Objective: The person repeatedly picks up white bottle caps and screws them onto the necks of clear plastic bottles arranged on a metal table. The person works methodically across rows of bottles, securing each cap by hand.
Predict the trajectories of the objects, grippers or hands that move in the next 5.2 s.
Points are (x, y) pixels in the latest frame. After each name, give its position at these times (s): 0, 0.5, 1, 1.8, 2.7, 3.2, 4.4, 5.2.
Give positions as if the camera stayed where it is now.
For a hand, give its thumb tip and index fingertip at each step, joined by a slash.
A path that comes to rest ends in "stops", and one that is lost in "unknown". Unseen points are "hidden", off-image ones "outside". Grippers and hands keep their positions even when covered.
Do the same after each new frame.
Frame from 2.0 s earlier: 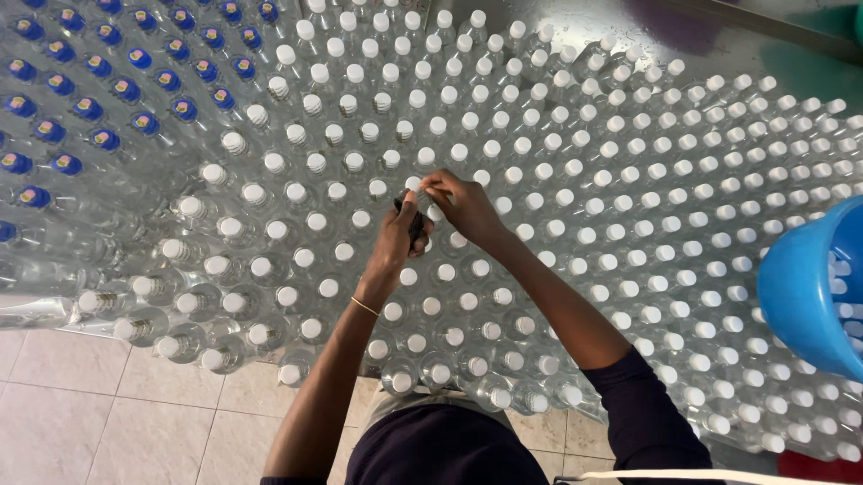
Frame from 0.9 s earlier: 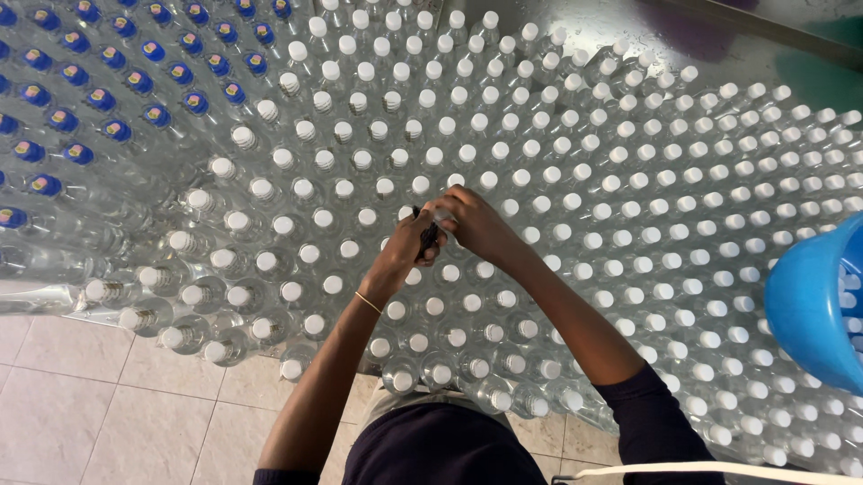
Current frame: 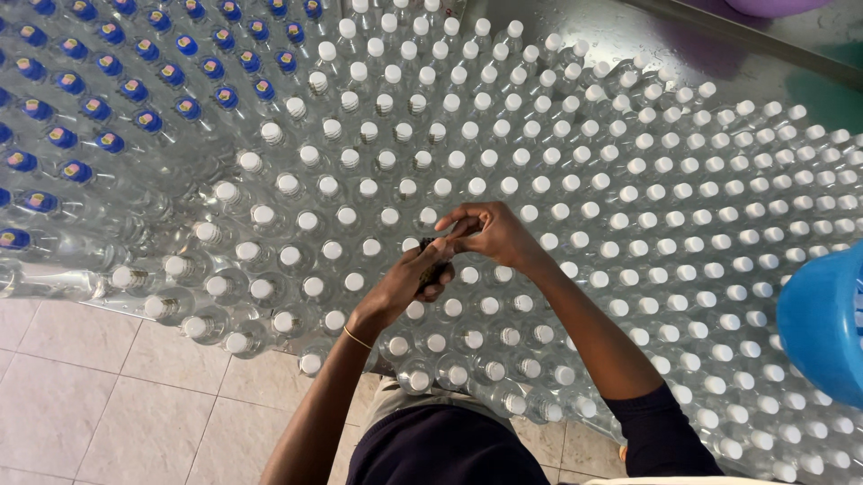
bunch of dark-printed plastic cap seals: (433, 267) (409, 243) (390, 236) (411, 260) (419, 295) (417, 294) (435, 292) (422, 296)
clear plastic cap seal: (454, 238) (428, 213) (440, 183) hidden hidden hidden hidden hidden
clear plastic cap seal: hidden hidden hidden (425, 233) (478, 184) (476, 192) hidden hidden
left hand: (438, 237)/(454, 261) (410, 213)/(433, 220) (384, 213)/(409, 211) (408, 231)/(435, 239) (420, 271)/(445, 276) (417, 271)/(443, 276) (438, 267)/(460, 274) (421, 272)/(444, 277)
right hand: (442, 253)/(437, 225) (434, 209)/(425, 193) (445, 176)/(431, 168) (424, 238)/(424, 210) (478, 177)/(465, 169) (475, 200)/(478, 187) (515, 178)/(509, 161) (517, 171)/(508, 164)

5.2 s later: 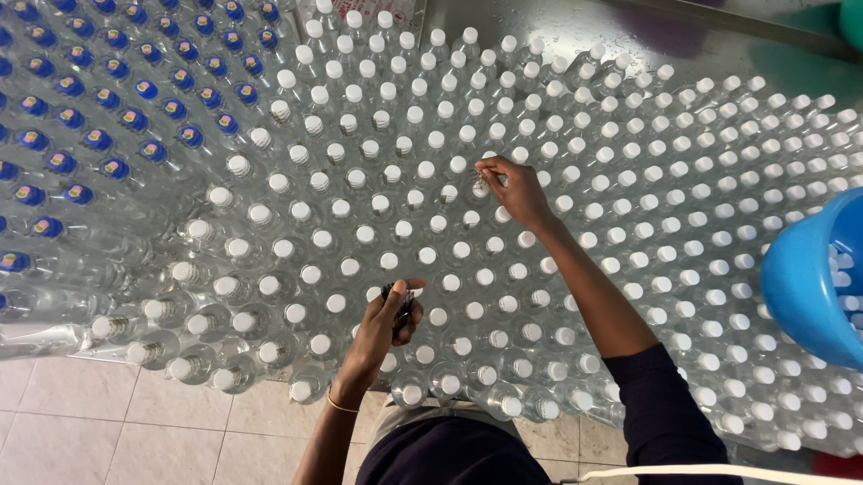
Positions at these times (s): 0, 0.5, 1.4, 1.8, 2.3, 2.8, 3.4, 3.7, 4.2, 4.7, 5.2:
bunch of dark-printed plastic cap seals: (401, 307) (405, 308) (453, 305) (456, 311) (435, 299) (465, 300) (448, 306) (446, 308) (450, 308) (486, 323) (471, 321)
clear plastic cap seal: hidden hidden hidden (483, 273) (507, 219) hidden hidden hidden hidden hidden hidden
clear plastic cap seal: hidden hidden hidden hidden hidden (490, 271) (508, 206) (509, 213) (508, 215) hidden hidden
clear plastic cap seal: hidden hidden hidden hidden hidden hidden hidden hidden hidden (501, 302) (537, 228)
left hand: (396, 283)/(422, 285) (399, 283)/(425, 285) (457, 280)/(475, 299) (459, 284)/(481, 300) (428, 266)/(452, 269) (472, 270)/(492, 275) (450, 281)/(469, 279) (448, 283)/(466, 280) (449, 282)/(466, 278) (496, 303)/(506, 323) (478, 293)/(493, 290)
right hand: (485, 172)/(475, 166) (476, 195)/(482, 179) (460, 302)/(460, 283) (488, 271)/(482, 251) (511, 217)/(508, 203) (503, 268)/(486, 255) (513, 199)/(500, 189) (509, 219)/(508, 208) (500, 224)/(498, 195) (497, 316)/(498, 296) (542, 225)/(533, 210)

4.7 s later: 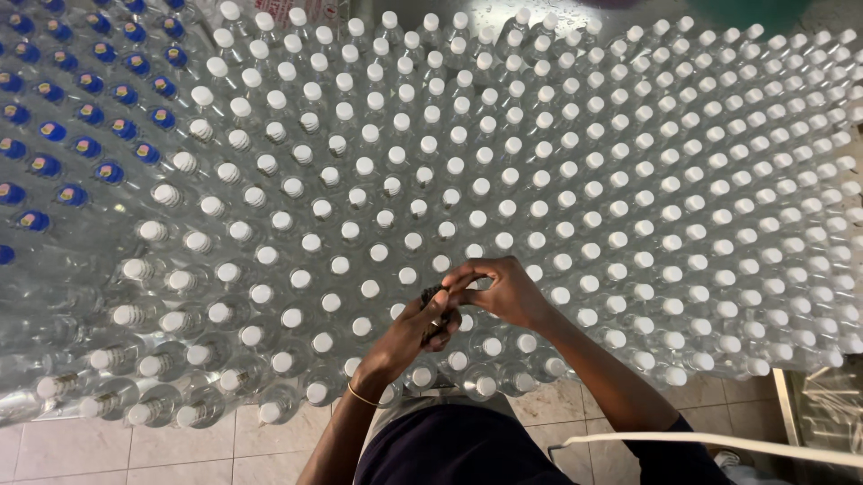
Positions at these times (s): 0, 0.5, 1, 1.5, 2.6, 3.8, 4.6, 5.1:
bunch of dark-printed plastic cap seals: (436, 313) (423, 313) (414, 313) (425, 312) (462, 316) (444, 308) (441, 312) (452, 325)
clear plastic cap seal: (448, 290) (479, 207) (478, 219) (478, 219) hidden hidden hidden hidden
clear plastic cap seal: hidden hidden hidden hidden (471, 294) (504, 239) hidden hidden
left hand: (442, 291)/(456, 309) (422, 284)/(442, 278) (414, 288)/(434, 280) (424, 288)/(444, 278) (471, 287)/(484, 311) (447, 285)/(464, 279) (443, 289)/(459, 282) (457, 295)/(482, 301)
right hand: (447, 304)/(444, 284) (483, 204)/(472, 190) (474, 228)/(482, 219) (477, 229)/(473, 208) (473, 309)/(469, 286) (504, 251)/(503, 233) (478, 227)/(465, 200) (459, 322)/(460, 294)

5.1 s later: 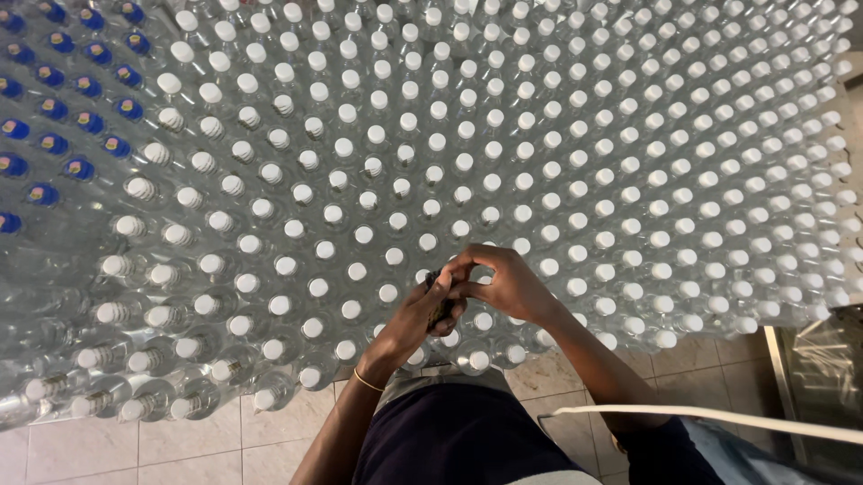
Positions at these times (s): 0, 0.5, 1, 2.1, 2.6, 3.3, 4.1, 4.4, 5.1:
bunch of dark-printed plastic cap seals: (441, 302) (448, 311) (433, 295) (433, 291) (446, 295) (412, 295) (406, 297) (408, 295) (432, 304)
clear plastic cap seal: hidden (463, 285) (495, 168) (494, 181) hidden hidden hidden hidden hidden
clear plastic cap seal: hidden hidden hidden hidden (455, 270) (462, 154) (463, 163) (463, 163) hidden
left hand: (444, 271)/(471, 276) (455, 280)/(480, 296) (431, 266)/(453, 261) (429, 263)/(450, 257) (449, 264)/(472, 280) (407, 270)/(431, 261) (398, 272)/(422, 263) (402, 271)/(425, 262) (438, 277)/(458, 299)
right hand: (448, 298)/(447, 271) (467, 298)/(460, 274) (501, 163)/(487, 147) (490, 191)/(487, 164) (456, 286)/(450, 263) (465, 147)/(451, 136) (467, 171)/(471, 163) (463, 175)/(467, 166) (437, 302)/(444, 278)

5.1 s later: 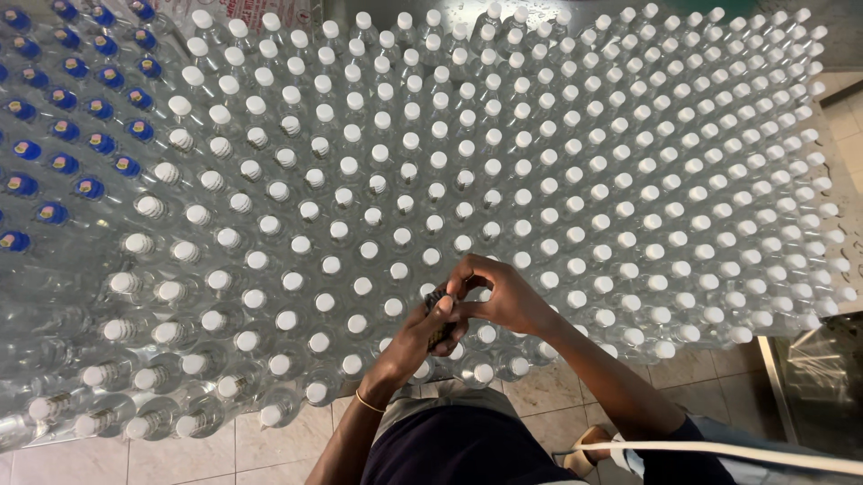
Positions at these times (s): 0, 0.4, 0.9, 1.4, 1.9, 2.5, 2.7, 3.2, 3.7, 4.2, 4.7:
bunch of dark-printed plastic cap seals: (440, 315) (437, 315) (400, 315) (368, 330) (377, 315) (380, 311) (363, 311) (325, 327) (325, 326) (340, 313) (361, 313)
clear plastic cap seal: hidden (453, 292) (439, 160) (435, 157) (435, 160) hidden hidden hidden hidden hidden hidden
clear plastic cap seal: hidden hidden hidden hidden hidden hidden (359, 284) (336, 165) (344, 167) (341, 166) hidden
left hand: (446, 289)/(464, 310) (438, 290)/(464, 294) (391, 290)/(414, 275) (357, 308)/(381, 287) (366, 291)/(387, 269) (377, 287)/(400, 301) (351, 287)/(383, 276) (309, 304)/(338, 284) (311, 304)/(343, 282) (321, 289)/(352, 271) (351, 283)/(380, 290)
right hand: (444, 313)/(450, 290) (449, 297)/(452, 279) (441, 158)/(433, 143) (433, 164)/(436, 153) (435, 172)/(441, 163) (384, 296)/(382, 279) (363, 289)/(348, 274) (333, 158)/(320, 157) (345, 178)/(326, 149) (346, 179)/(325, 156) (357, 300)/(353, 281)

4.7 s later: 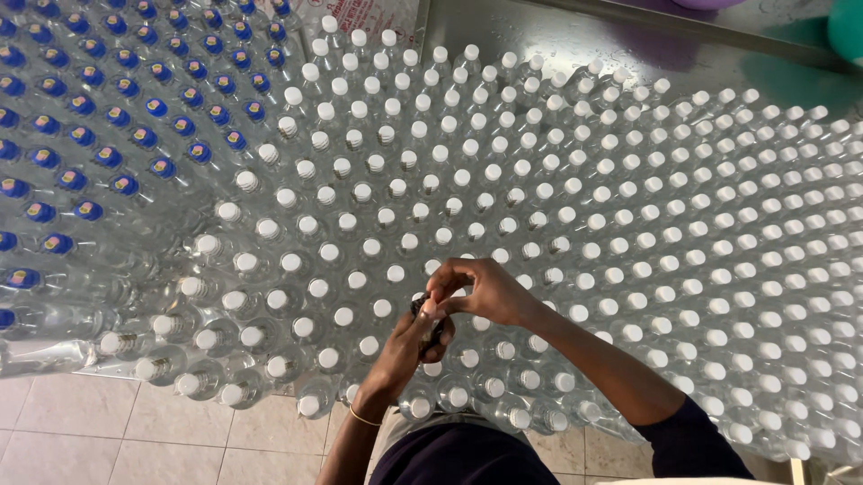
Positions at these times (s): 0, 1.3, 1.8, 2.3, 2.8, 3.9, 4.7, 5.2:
bunch of dark-printed plastic cap seals: (430, 329) (392, 335) (416, 333) (532, 457) outside outside outside (560, 431)
clear plastic cap seal: (434, 304) (463, 179) (462, 183) hidden hidden hidden hidden hidden
clear plastic cap seal: hidden hidden hidden hidden hidden hidden (618, 474) (586, 403)
left hand: (427, 298)/(451, 311) (390, 311)/(413, 294) (414, 310)/(427, 287) (548, 443)/(548, 457) (587, 464)/(585, 439) (624, 479)/(593, 438) (600, 473)/(610, 468) (568, 406)/(584, 415)
right hand: (430, 315)/(429, 296) (456, 186)/(460, 175) (456, 196)/(457, 175) (535, 455)/(546, 452) (620, 456)/(620, 436) (639, 463)/(646, 437) (635, 484)/(627, 462) (595, 407)/(585, 397)

